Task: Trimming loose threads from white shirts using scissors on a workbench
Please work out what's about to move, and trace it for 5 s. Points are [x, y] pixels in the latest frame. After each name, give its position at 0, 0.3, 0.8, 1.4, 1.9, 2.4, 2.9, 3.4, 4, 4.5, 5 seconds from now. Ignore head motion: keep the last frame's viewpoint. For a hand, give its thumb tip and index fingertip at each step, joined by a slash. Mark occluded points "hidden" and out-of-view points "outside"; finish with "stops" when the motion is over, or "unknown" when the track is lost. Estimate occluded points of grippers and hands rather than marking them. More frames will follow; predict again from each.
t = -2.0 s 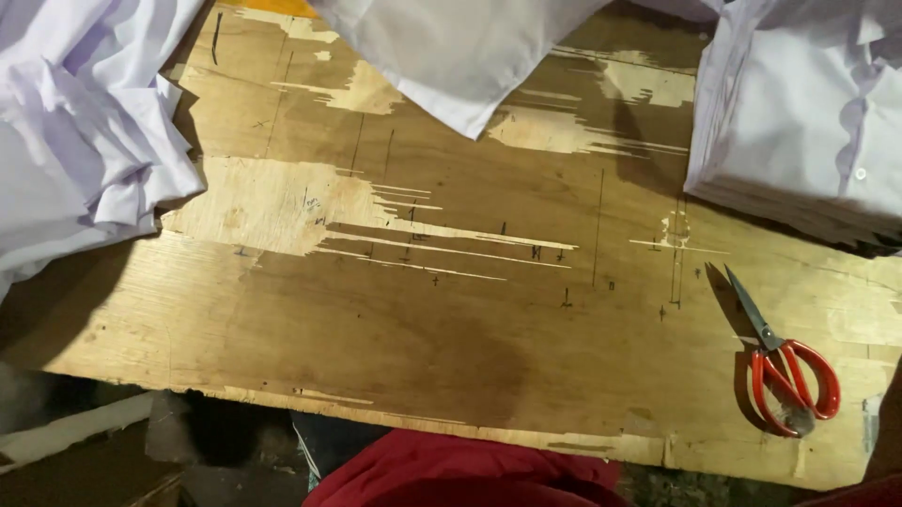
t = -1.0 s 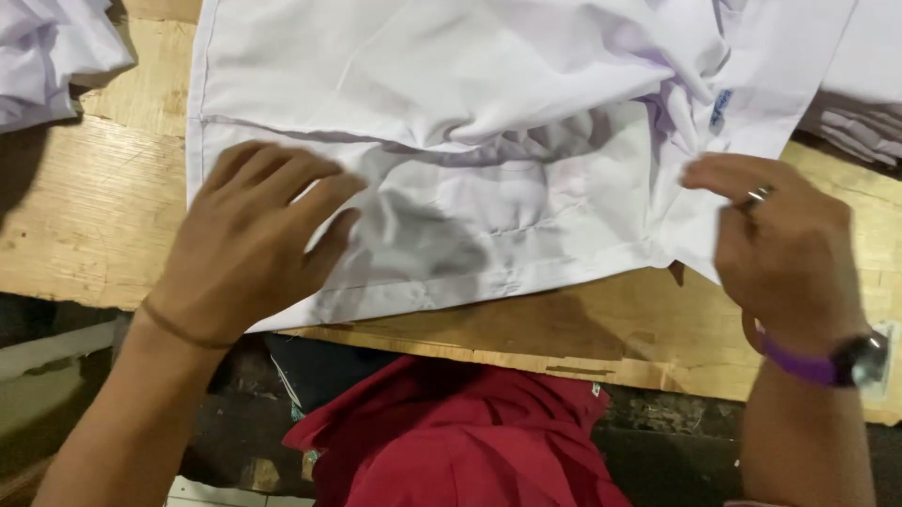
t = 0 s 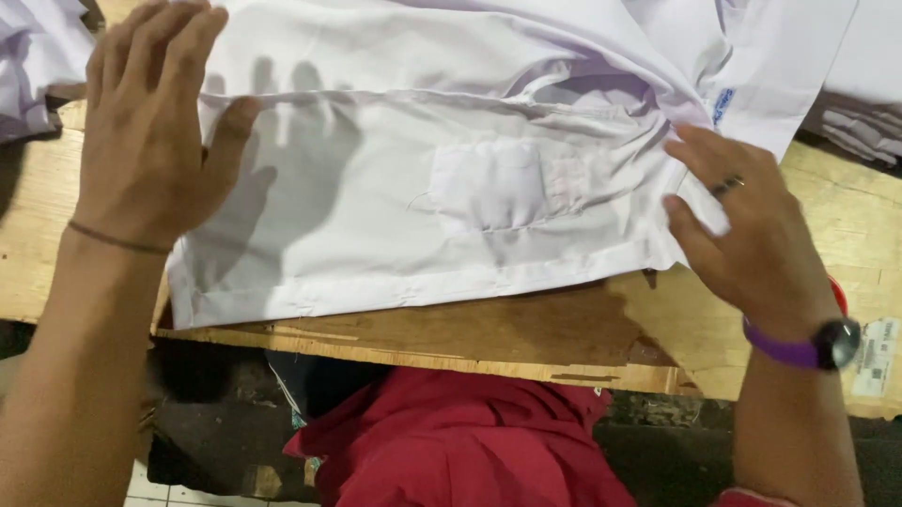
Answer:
red-handled scissors: [834, 293] [786, 279] [795, 302] [664, 226] [631, 195] [631, 196] [665, 254] [643, 263] [679, 292] [694, 276] [746, 346]
left hand: [259, 96]/[226, 23] [382, 195]/[395, 133] [504, 142]/[500, 155] [532, 134]/[529, 143] [536, 127]/[533, 133] [539, 122]/[539, 131] [360, 287]/[359, 292] [311, 320]/[274, 268] [365, 223]/[365, 231] [104, 467]/[33, 448] [233, 361]/[201, 342]
right hand: [672, 207]/[674, 139] [790, 317]/[802, 278] [796, 352]/[805, 343] [662, 272]/[691, 211] [634, 239]/[655, 190] [629, 237]/[652, 194] [665, 284]/[693, 243] [654, 283]/[676, 240] [682, 309]/[709, 272] [689, 299]/[721, 259] [777, 330]/[795, 264]

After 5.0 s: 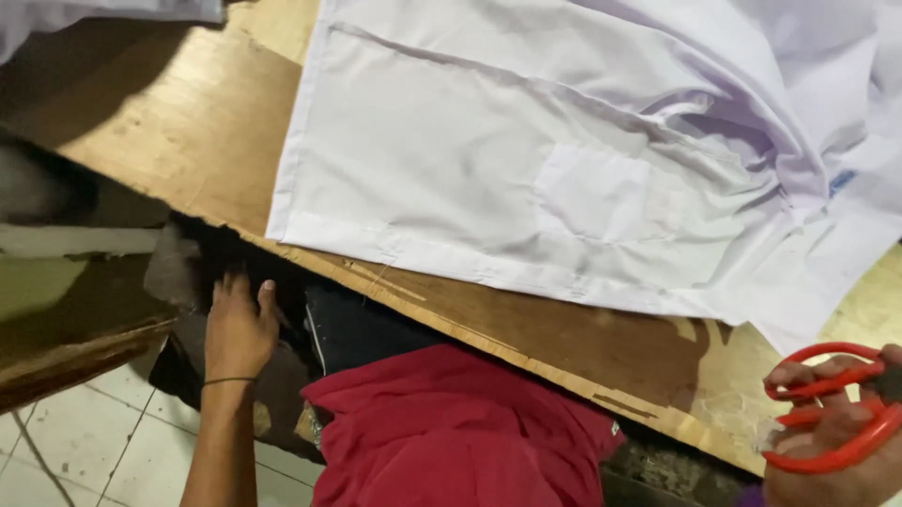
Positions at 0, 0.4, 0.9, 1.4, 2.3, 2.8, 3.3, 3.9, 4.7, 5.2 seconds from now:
red-handled scissors: [839, 406] [901, 421] outside outside [854, 447] [866, 444] [836, 410] [552, 325] [507, 292] [502, 288]
small clump of white thread: hidden [738, 414] [768, 460] [707, 390] [299, 305] [162, 277] stops
left hand: [274, 286]/[249, 260] [467, 405]/[472, 358] [749, 467]/[797, 435] [698, 391]/[734, 382] [206, 334]/[122, 282] [311, 289]/[305, 278] [162, 278]/[118, 242] [369, 248]/[377, 245] [356, 241]/[362, 245] [356, 251]/[374, 247]
right hand: [864, 402]/[886, 345] outside outside outside [895, 476]/[893, 409] [891, 473]/[861, 439] [825, 370]/[813, 393] [568, 352]/[568, 300] [526, 320]/[520, 271] [514, 313]/[514, 268]

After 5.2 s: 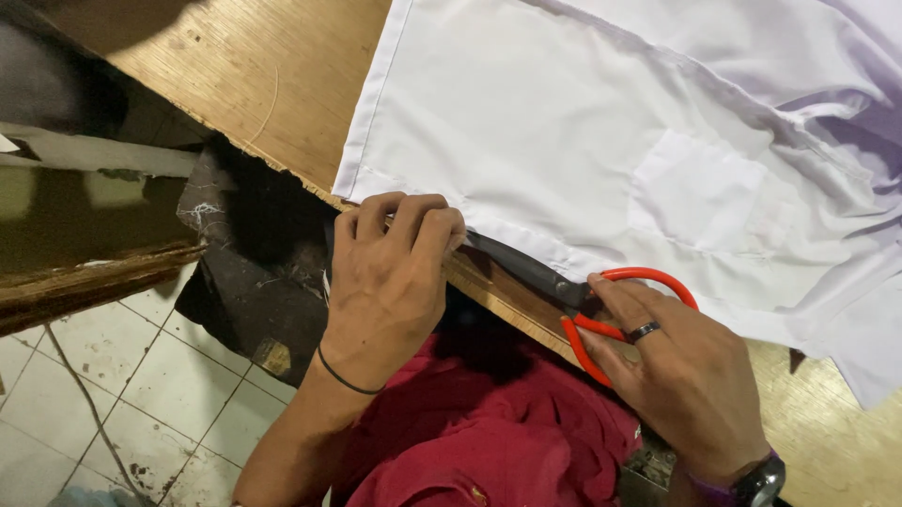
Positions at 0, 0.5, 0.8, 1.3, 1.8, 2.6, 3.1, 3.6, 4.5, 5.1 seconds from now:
red-handled scissors: [578, 297] [574, 299] [612, 305] [644, 337] [658, 362] [650, 357] stops
left hand: [433, 236]/[455, 235] [424, 243]/[452, 246] [248, 227]/[255, 223] [436, 254]/[460, 242] [517, 269]/[541, 272] [524, 268]/[540, 275] [537, 267]/[543, 275] [528, 270]/[540, 276] [513, 271]/[539, 275] [513, 273]/[542, 276]
right hand: [585, 325]/[599, 279] [582, 328]/[591, 280] [620, 341]/[639, 288] [646, 369]/[668, 326] [661, 396]/[676, 347] [652, 386]/[673, 344] [654, 382]/[673, 339] [650, 381]/[672, 336] [659, 387]/[682, 341] [658, 380]/[682, 336]

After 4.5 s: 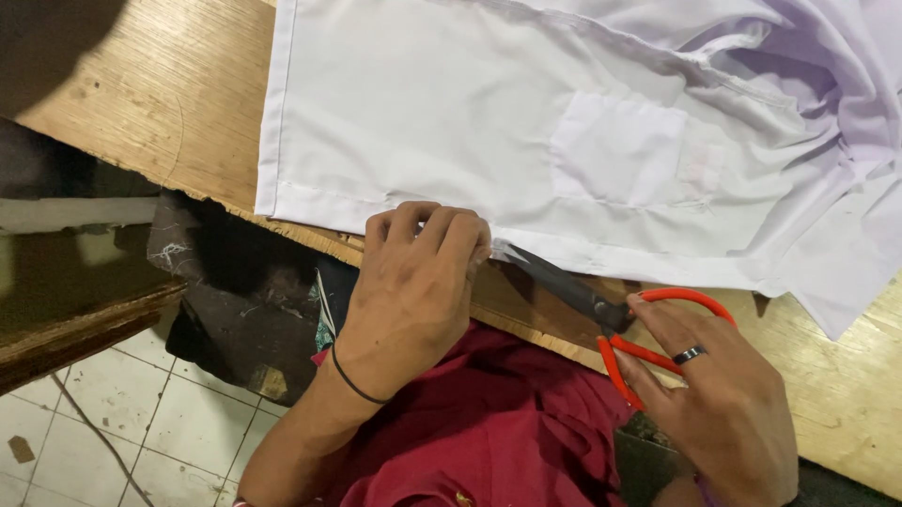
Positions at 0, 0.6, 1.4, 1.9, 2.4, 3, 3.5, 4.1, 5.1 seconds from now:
red-handled scissors: [613, 317] [607, 312] [607, 310] [607, 310] [605, 310] [595, 308] [566, 314] [515, 280] [662, 336]
left hand: [449, 254]/[474, 254] [447, 256]/[476, 254] [452, 253]/[476, 255] [456, 250]/[478, 250] [450, 253]/[473, 255] [464, 249]/[483, 242] [356, 243]/[364, 248] [353, 243]/[368, 253] [218, 271]/[143, 249]
right hand: [624, 347]/[636, 297] [621, 340]/[633, 292] [623, 338]/[630, 294] [621, 339]/[631, 292] [620, 340]/[630, 292] [612, 331]/[618, 289] [568, 344]/[591, 296] [537, 312]/[535, 263] [669, 371]/[684, 321]

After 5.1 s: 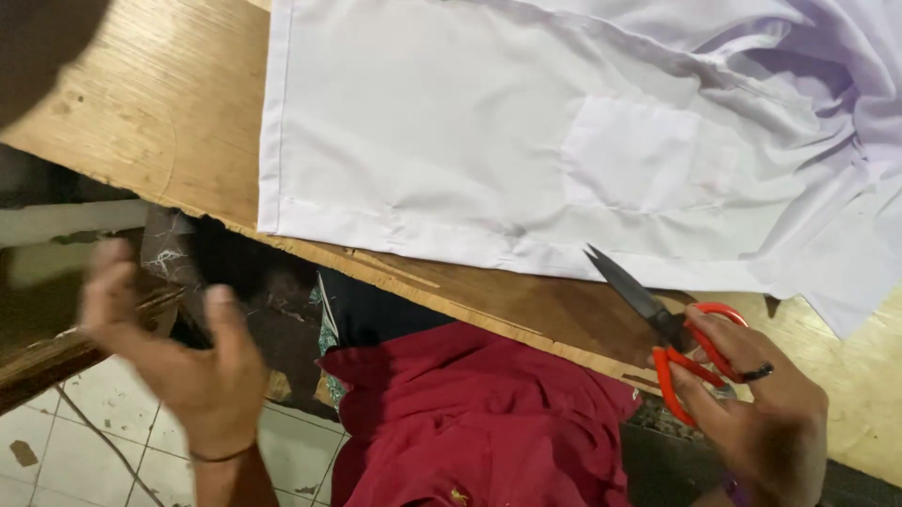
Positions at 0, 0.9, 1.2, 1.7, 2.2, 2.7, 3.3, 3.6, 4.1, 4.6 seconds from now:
red-handled scissors: [671, 331] [712, 332] [751, 333] [772, 340] [782, 310] [773, 296] [774, 288] [766, 281] [771, 265] [773, 263]
left hand: [212, 281]/[130, 265] [353, 301]/[365, 305] [644, 282]/[665, 270] [717, 189]/[705, 192] [744, 163]/[728, 179] [736, 169]/[730, 177] [728, 179]/[730, 189] [740, 177]/[731, 182] [724, 183]/[732, 193] [760, 168]/[742, 165]
right hand: [679, 366]/[694, 316] [698, 355]/[740, 325] [730, 359]/[792, 333] [755, 369]/[811, 339] [763, 344]/[823, 310] [759, 336]/[811, 299] [759, 325]/[814, 287] [754, 331]/[808, 284] [756, 308]/[813, 262] [755, 302]/[814, 259]

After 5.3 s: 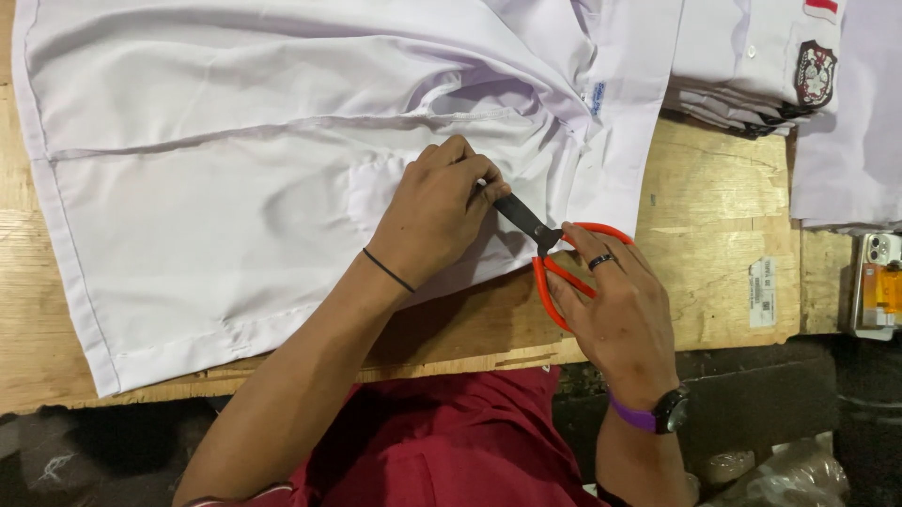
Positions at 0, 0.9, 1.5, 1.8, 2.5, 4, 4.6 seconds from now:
red-handled scissors: [547, 239] [544, 239] [564, 257] [554, 279] [543, 270] [593, 289] [550, 331]
left hand: [503, 184]/[493, 187] [499, 181]/[490, 189] [493, 177]/[487, 185] [493, 178]/[485, 191] [495, 177]/[486, 190] outside [391, 307]/[397, 300]
right hand: [554, 276]/[568, 225] [545, 271]/[563, 225] [572, 293]/[584, 244] [559, 312]/[569, 264] [557, 305]/[565, 256] [600, 321]/[612, 274] [557, 363]/[564, 312]

